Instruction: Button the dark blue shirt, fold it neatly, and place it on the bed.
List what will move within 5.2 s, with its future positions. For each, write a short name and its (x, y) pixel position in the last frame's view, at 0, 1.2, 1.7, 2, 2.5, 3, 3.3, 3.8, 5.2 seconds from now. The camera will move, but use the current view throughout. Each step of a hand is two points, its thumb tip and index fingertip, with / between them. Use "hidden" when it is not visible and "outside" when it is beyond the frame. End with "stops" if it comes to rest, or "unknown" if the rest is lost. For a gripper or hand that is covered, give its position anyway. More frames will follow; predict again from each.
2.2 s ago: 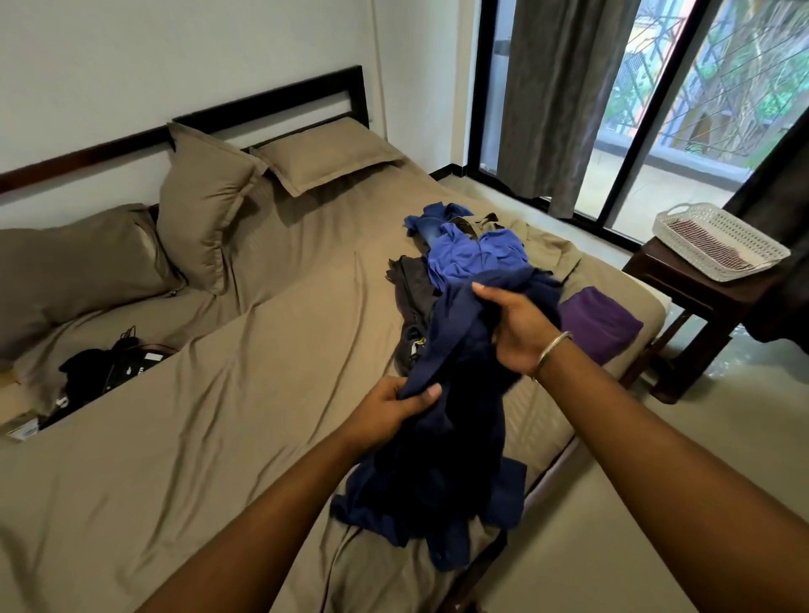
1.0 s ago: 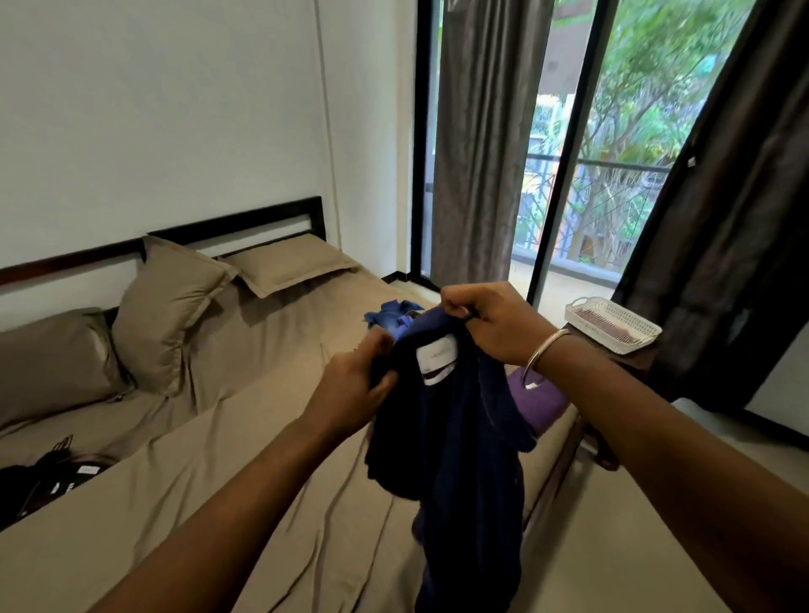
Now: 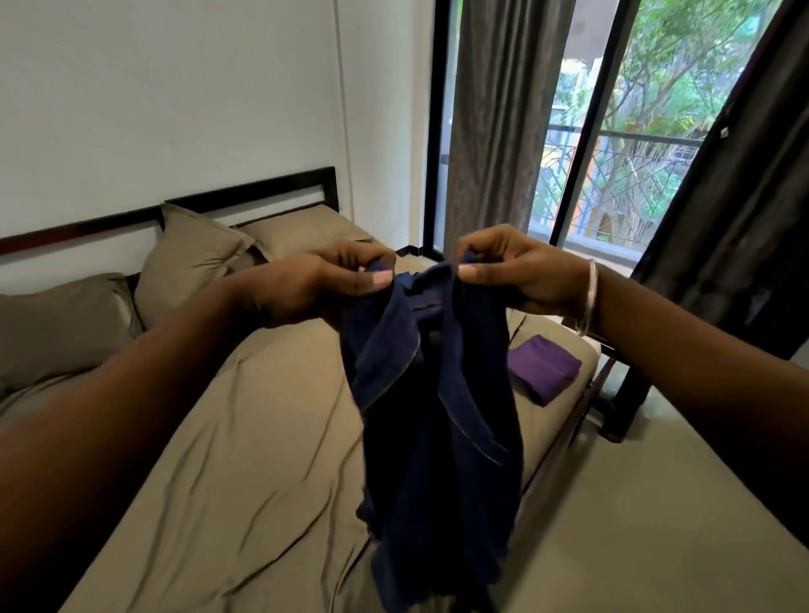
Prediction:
dark blue button-up shirt: (436, 436) (441, 468) (440, 480) (437, 485) (421, 495) (399, 508) (395, 512) (394, 533) (396, 527)
left hand: (402, 283)/(384, 301) (426, 489)/(413, 461) (421, 500)/(419, 474) (417, 489)/(417, 479) (401, 487)/(401, 481) (390, 500)/(380, 511) (390, 500)/(391, 514) (379, 488)/(380, 474) (397, 565)/(391, 578)
right hand: (452, 275)/(449, 286) (418, 475)/(437, 454) (417, 477)/(437, 462) (414, 477)/(437, 459) (397, 480)/(406, 492) (379, 489)/(372, 503) (370, 501)/(373, 497) (359, 557)/(359, 558) (395, 612)/(392, 610)

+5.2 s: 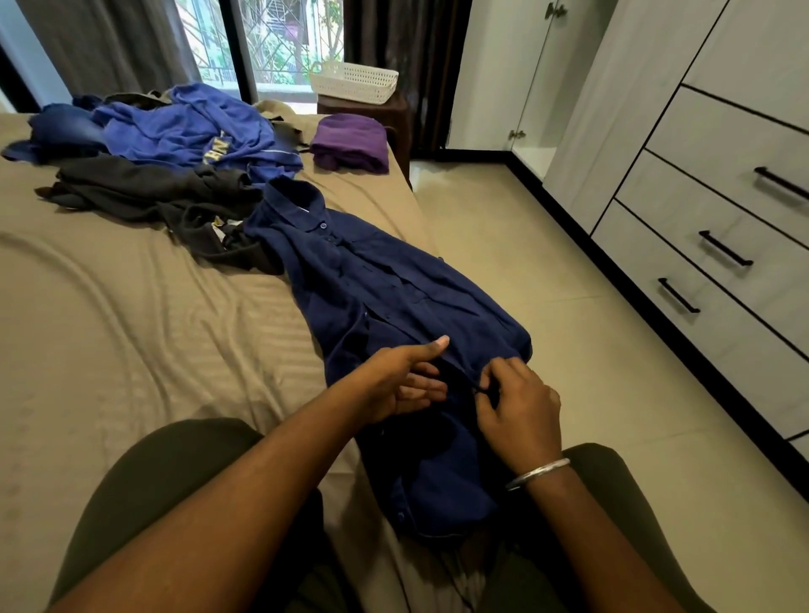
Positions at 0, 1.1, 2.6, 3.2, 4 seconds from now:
dark blue button-up shirt: (402, 322) (414, 345) stops
left hand: (448, 344)/(439, 378) (372, 266)/(373, 287) (385, 390)/(395, 388) (360, 357)/(360, 367) (392, 362)/(377, 316)
right hand: (480, 392)/(483, 387) (422, 473)/(426, 447) (399, 452)/(416, 457) (402, 454)/(412, 455) (399, 466)/(422, 466)

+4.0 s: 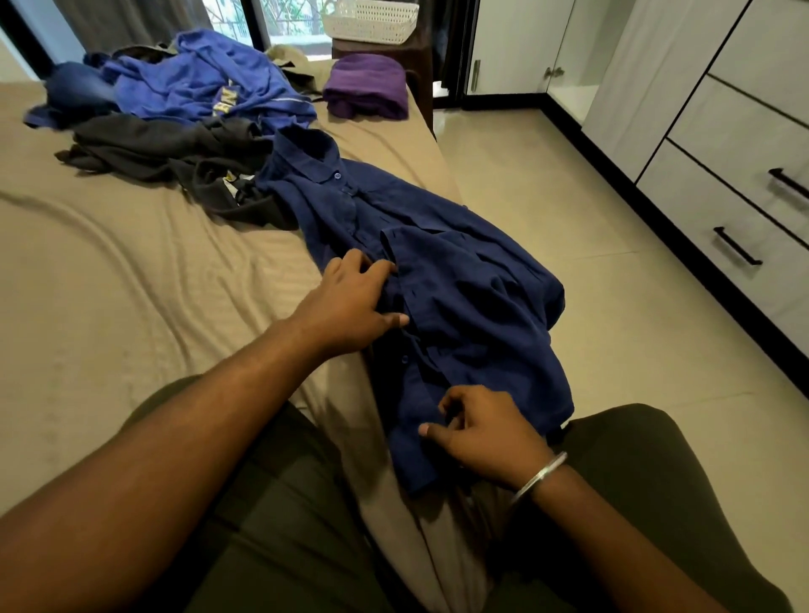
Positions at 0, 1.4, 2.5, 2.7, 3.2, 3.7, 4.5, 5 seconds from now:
left hand: (410, 316)/(394, 268) (413, 354)/(389, 351) (428, 342)/(423, 353) (429, 340)/(425, 351) (427, 342)/(425, 350) (428, 334)/(431, 350) (425, 331)/(425, 348) (420, 342)/(418, 356)
right hand: (419, 423)/(443, 423) (452, 348)/(451, 346) (446, 337)/(446, 337) (443, 338)/(443, 340) (437, 342)/(431, 343) (436, 344)/(435, 343) (430, 349)/(433, 341) (426, 357)/(431, 346)

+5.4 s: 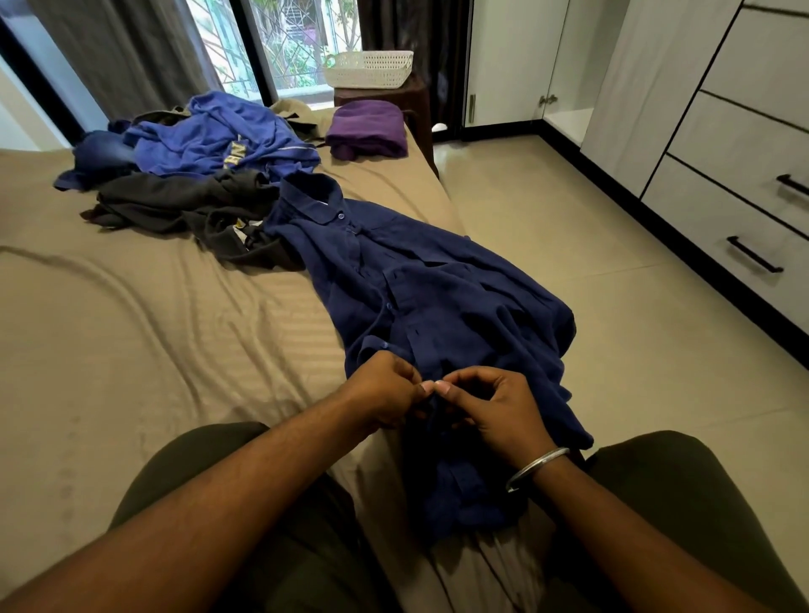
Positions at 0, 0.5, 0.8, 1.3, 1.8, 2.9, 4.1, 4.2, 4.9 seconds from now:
left hand: (435, 380)/(428, 396) (444, 407)/(440, 425) (406, 395)/(405, 412) (413, 358)/(407, 351) (395, 399)/(387, 383) (412, 379)/(406, 392) (430, 392)/(423, 394) (434, 393)/(423, 392) (431, 383)/(428, 392)
right hand: (437, 384)/(437, 385) (439, 381)/(446, 384) (461, 402)/(463, 401) (426, 397)/(447, 370) (454, 431)/(462, 410) (434, 406)/(438, 396) (441, 388)/(440, 385) (448, 378)/(451, 383) (439, 384)/(436, 380)

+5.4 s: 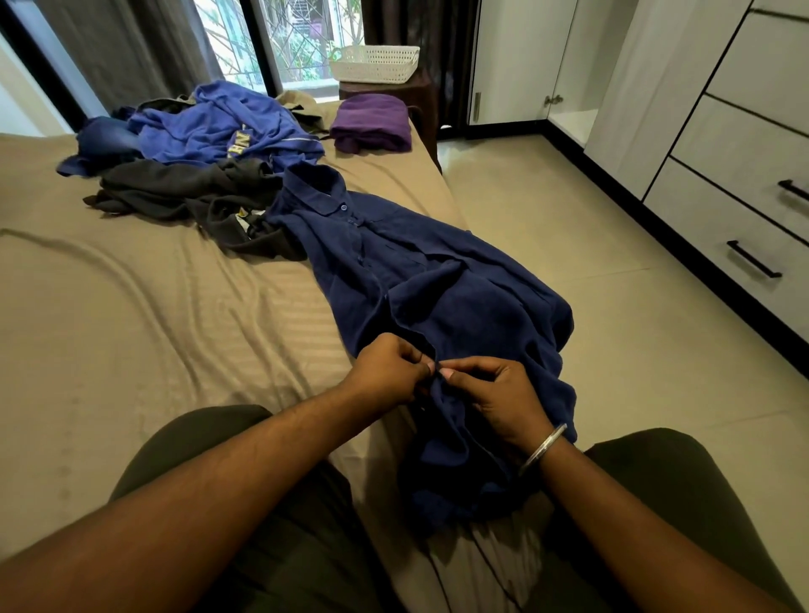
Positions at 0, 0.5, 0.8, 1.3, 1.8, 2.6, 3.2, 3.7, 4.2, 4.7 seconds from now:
left hand: (429, 366)/(433, 377) (432, 368)/(428, 374) (433, 367)/(430, 372) (428, 373)/(426, 380) (436, 424)/(440, 422) (388, 349)/(380, 341) (387, 359)/(373, 349) (398, 361)/(375, 355) (395, 329)/(396, 334) (412, 336)/(415, 342)
right hand: (443, 373)/(437, 365) (430, 385)/(436, 372) (429, 384)/(433, 372) (434, 377)/(434, 376) (448, 367)/(459, 367) (404, 355)/(425, 336) (435, 347)/(431, 342) (434, 350)/(431, 343) (424, 353)/(428, 358) (437, 337)/(440, 337)

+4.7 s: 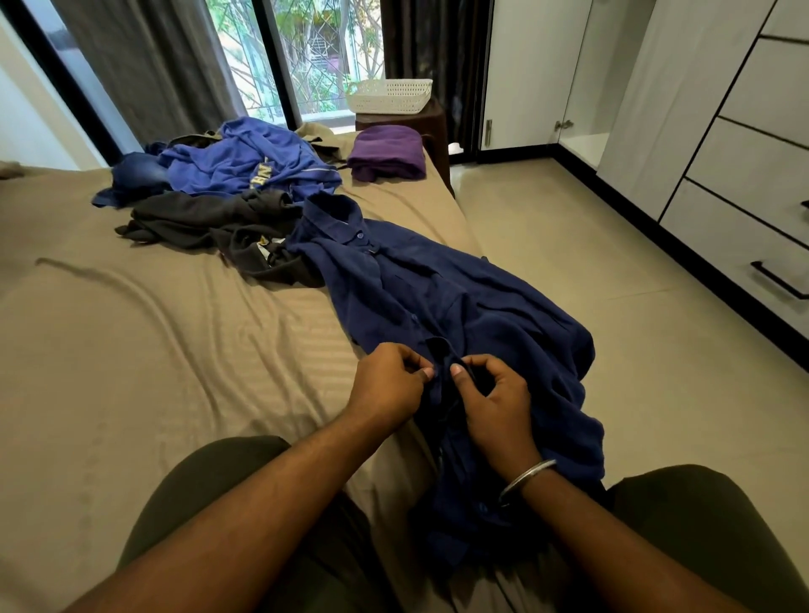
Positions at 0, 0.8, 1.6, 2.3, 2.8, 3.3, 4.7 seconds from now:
left hand: (430, 364)/(432, 371) (427, 366)/(432, 375) (425, 375)/(427, 379) (429, 383)/(429, 374) (426, 381)/(422, 373) (423, 409)/(414, 401) (395, 364)/(394, 359)
right hand: (455, 365)/(458, 366) (453, 365)/(435, 372) (429, 390)/(437, 377) (431, 391)/(439, 381) (430, 389)/(436, 383) (421, 420)/(431, 391) (391, 381)/(413, 367)

